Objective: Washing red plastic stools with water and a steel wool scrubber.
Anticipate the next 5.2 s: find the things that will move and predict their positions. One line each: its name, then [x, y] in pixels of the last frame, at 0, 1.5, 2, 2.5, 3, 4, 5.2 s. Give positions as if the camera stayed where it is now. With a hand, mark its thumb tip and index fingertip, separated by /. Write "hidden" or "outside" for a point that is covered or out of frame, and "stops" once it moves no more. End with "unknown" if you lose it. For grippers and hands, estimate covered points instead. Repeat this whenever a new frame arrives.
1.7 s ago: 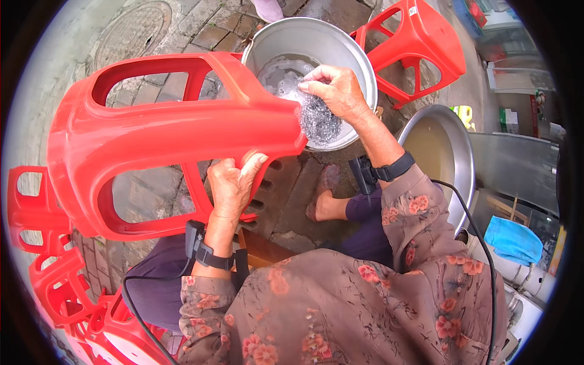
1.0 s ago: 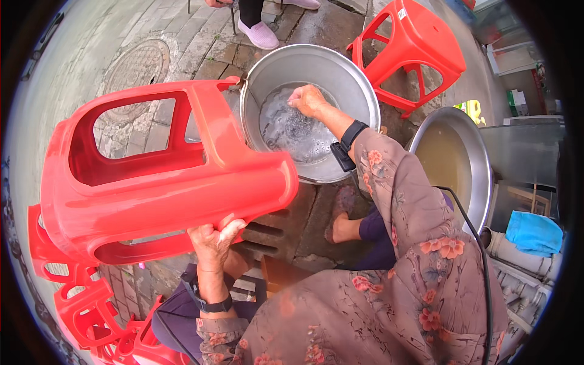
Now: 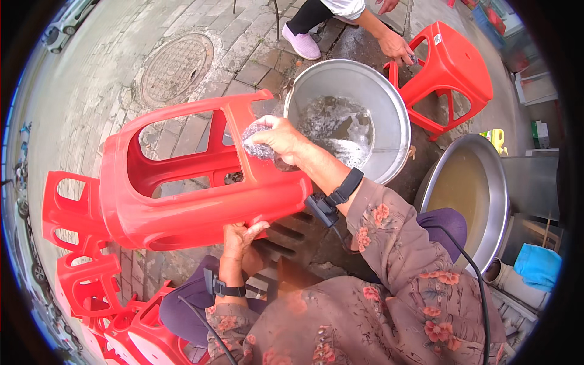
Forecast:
red plastic stool: [192, 178] [166, 163] [174, 166] [176, 165] [160, 179] [180, 166] [199, 174]
steel wool scrubber: [259, 141] [251, 122] [166, 100] [201, 111] [205, 151] [310, 132] [305, 127]
left hand: [270, 225]/[258, 211] [123, 215]/[134, 196] [141, 211]/[149, 196] [138, 208]/[143, 196] [199, 187]/[181, 177] [233, 206]/[217, 197] [282, 197]/[264, 191]
right hand: [248, 143]/[249, 131] [256, 122]/[247, 107] [161, 104]/[168, 93] [192, 115]/[204, 100] [202, 156]/[208, 141] [303, 130]/[298, 125] [304, 127]/[308, 123]

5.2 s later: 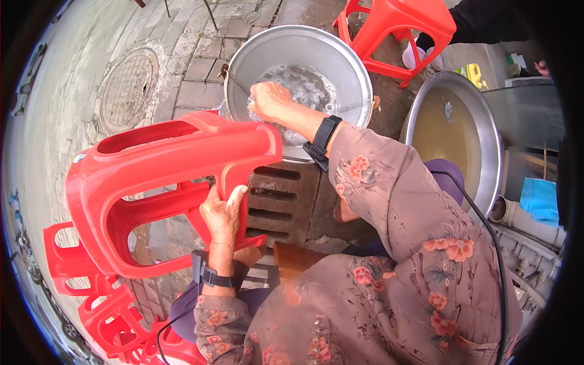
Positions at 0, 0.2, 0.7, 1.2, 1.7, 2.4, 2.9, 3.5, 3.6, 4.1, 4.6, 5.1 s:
red plastic stool: [160, 187] [159, 188] [160, 185] [162, 183] [162, 183] [163, 184] [163, 182] [163, 181] [164, 180] [164, 179] [162, 189] [161, 175]
steel wool scrubber: [256, 108] [265, 121] [269, 122] [271, 111] [271, 131] [258, 124] [248, 119] [261, 125] [281, 112] [285, 108] [267, 99] [270, 91]
right hand: [254, 108]/[258, 103] [258, 122]/[261, 103] [257, 131]/[265, 125] [267, 121]/[267, 119] [263, 126]/[268, 119] [266, 127]/[258, 122] [264, 128]/[257, 120] [265, 129]/[260, 123] [275, 118]/[270, 114] [280, 107]/[272, 103] [267, 101]/[273, 87] [273, 98]/[279, 86]

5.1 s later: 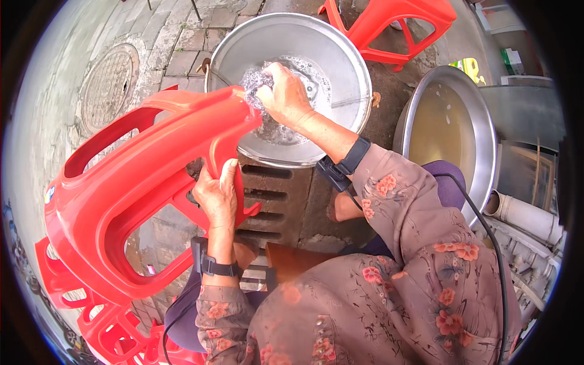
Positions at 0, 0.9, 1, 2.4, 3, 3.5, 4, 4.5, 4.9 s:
red plastic stool: [141, 190] [130, 176] [129, 176] [150, 194] [144, 220] [144, 190] [150, 198] [148, 201] [146, 204]
steel wool scrubber: [255, 87] [266, 86] [256, 88] [172, 107] [279, 81] [276, 114] [167, 90] [177, 103] [157, 100]
left hand: [230, 160]/[217, 157] [200, 152]/[190, 154] [200, 150]/[190, 153] [258, 204]/[236, 197] [186, 233]/[149, 197] [187, 240]/[158, 207] [200, 234]/[184, 210] [197, 230]/[179, 209] [188, 226]/[170, 202]
right hand: [260, 95]/[266, 81] [258, 89]/[254, 89] [254, 87]/[248, 86] [173, 108]/[174, 100] [267, 90]/[269, 86] [266, 111]/[260, 107] [170, 87]/[171, 85] [182, 96]/[180, 94] [159, 93]/[156, 88]

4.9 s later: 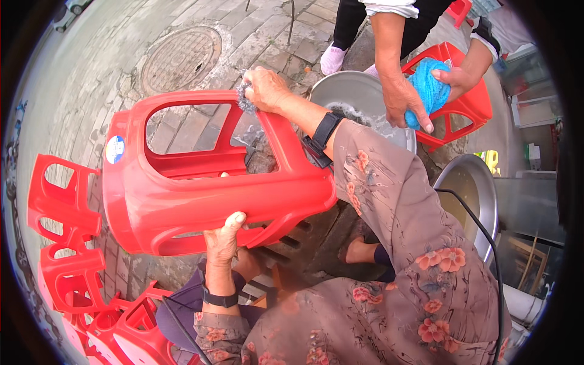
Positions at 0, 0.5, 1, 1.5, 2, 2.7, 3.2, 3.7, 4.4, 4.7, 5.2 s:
red plastic stool: [208, 178] [211, 166] [216, 172] [211, 181] [187, 177] [182, 161] [188, 155] [187, 152] [184, 153] [176, 158] [185, 155]
steel wool scrubber: [246, 97] [339, 146] [264, 105] [287, 177] [291, 202] [327, 136] [301, 130] [308, 123] [295, 98] [256, 100] [309, 94]
left hand: [246, 214]/[229, 188] [242, 215]/[223, 186] [243, 223]/[220, 194] [229, 225]/[212, 197] [123, 244]/[128, 219] [125, 250]/[142, 239] [131, 221]/[140, 211] [144, 197]/[141, 200] [144, 201]/[147, 208] stops
right hand: [253, 92]/[249, 86] [334, 144]/[337, 138] [265, 97]/[264, 88] [290, 167]/[287, 158] [296, 193]/[289, 182] [325, 128]/[324, 128] [300, 129]/[305, 115] [307, 120]/[308, 112] [291, 93]/[295, 90] [265, 95]/[270, 91] [310, 94]/[302, 90]

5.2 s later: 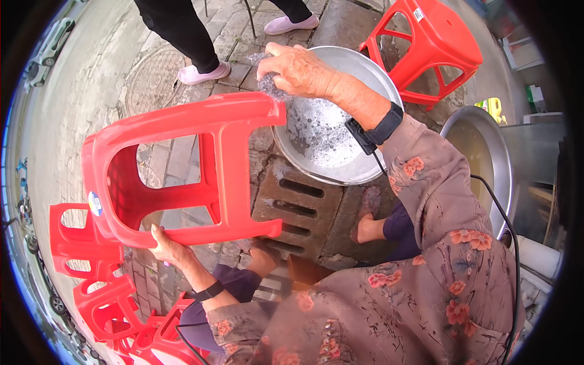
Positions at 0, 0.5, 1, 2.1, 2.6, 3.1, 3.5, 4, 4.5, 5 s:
red plastic stool: [178, 172] [179, 170] [179, 169] [178, 166] [175, 169] [176, 179] [179, 183] [188, 177] stops
steel wool scrubber: [272, 85] [268, 104] [277, 109] [331, 108] [283, 109] [278, 119] [295, 122] [306, 143] [314, 129] [307, 132]
left hand: [152, 225]/[154, 228] [155, 223]/[157, 226] [155, 225]/[155, 227] [154, 228]/[157, 229] [151, 231]/[159, 233] [156, 241]/[156, 241] [163, 242]/[152, 245] stops
right hand: [273, 85]/[263, 83] [285, 110]/[279, 110] [288, 119]/[282, 117] [330, 115]/[329, 109] [285, 102]/[277, 96] [277, 120]/[274, 112] [289, 125]/[284, 117] [305, 139]/[295, 130] [315, 131]/[305, 120] [311, 132]/[303, 124]

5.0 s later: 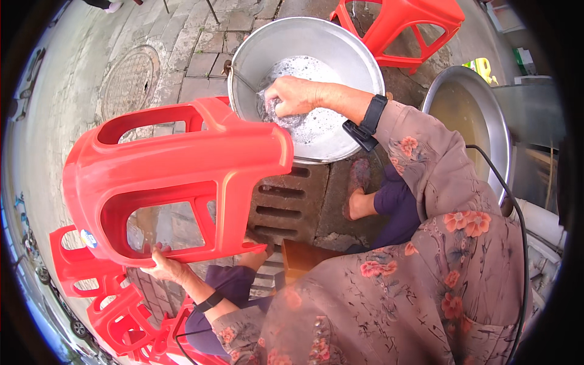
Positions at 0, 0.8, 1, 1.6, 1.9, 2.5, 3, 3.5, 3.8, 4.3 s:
red plastic stool: [169, 178] [166, 176] [165, 179] [173, 178] [172, 184] [131, 170] [116, 159] [125, 177] [123, 182] [72, 178]
steel wool scrubber: [283, 109] [224, 115] [209, 112] [227, 117] [97, 176] [307, 41] [287, 87] hidden hidden hidden
metal bucket: [307, 90] [307, 90] [307, 90] [307, 90] [307, 90] [307, 90] [310, 91] [266, 81] [261, 81] [270, 69]
left hand: [153, 246]/[140, 249] [156, 246]/[140, 248] [157, 247]/[141, 248] [157, 245]/[141, 245] [160, 240]/[143, 244] [99, 233]/[88, 233] [78, 227]/[71, 227] [89, 232]/[81, 233] [88, 232]/[81, 233] [38, 273]/[32, 272]
right hand: [284, 110]/[275, 103] [211, 115]/[207, 111] [202, 104]/[197, 98] [207, 116]/[209, 111] [95, 180]/[90, 169] [304, 46]/[305, 33] [351, 38]/[358, 37] [247, 18]/[251, 13] [233, 23]/[233, 18] outside

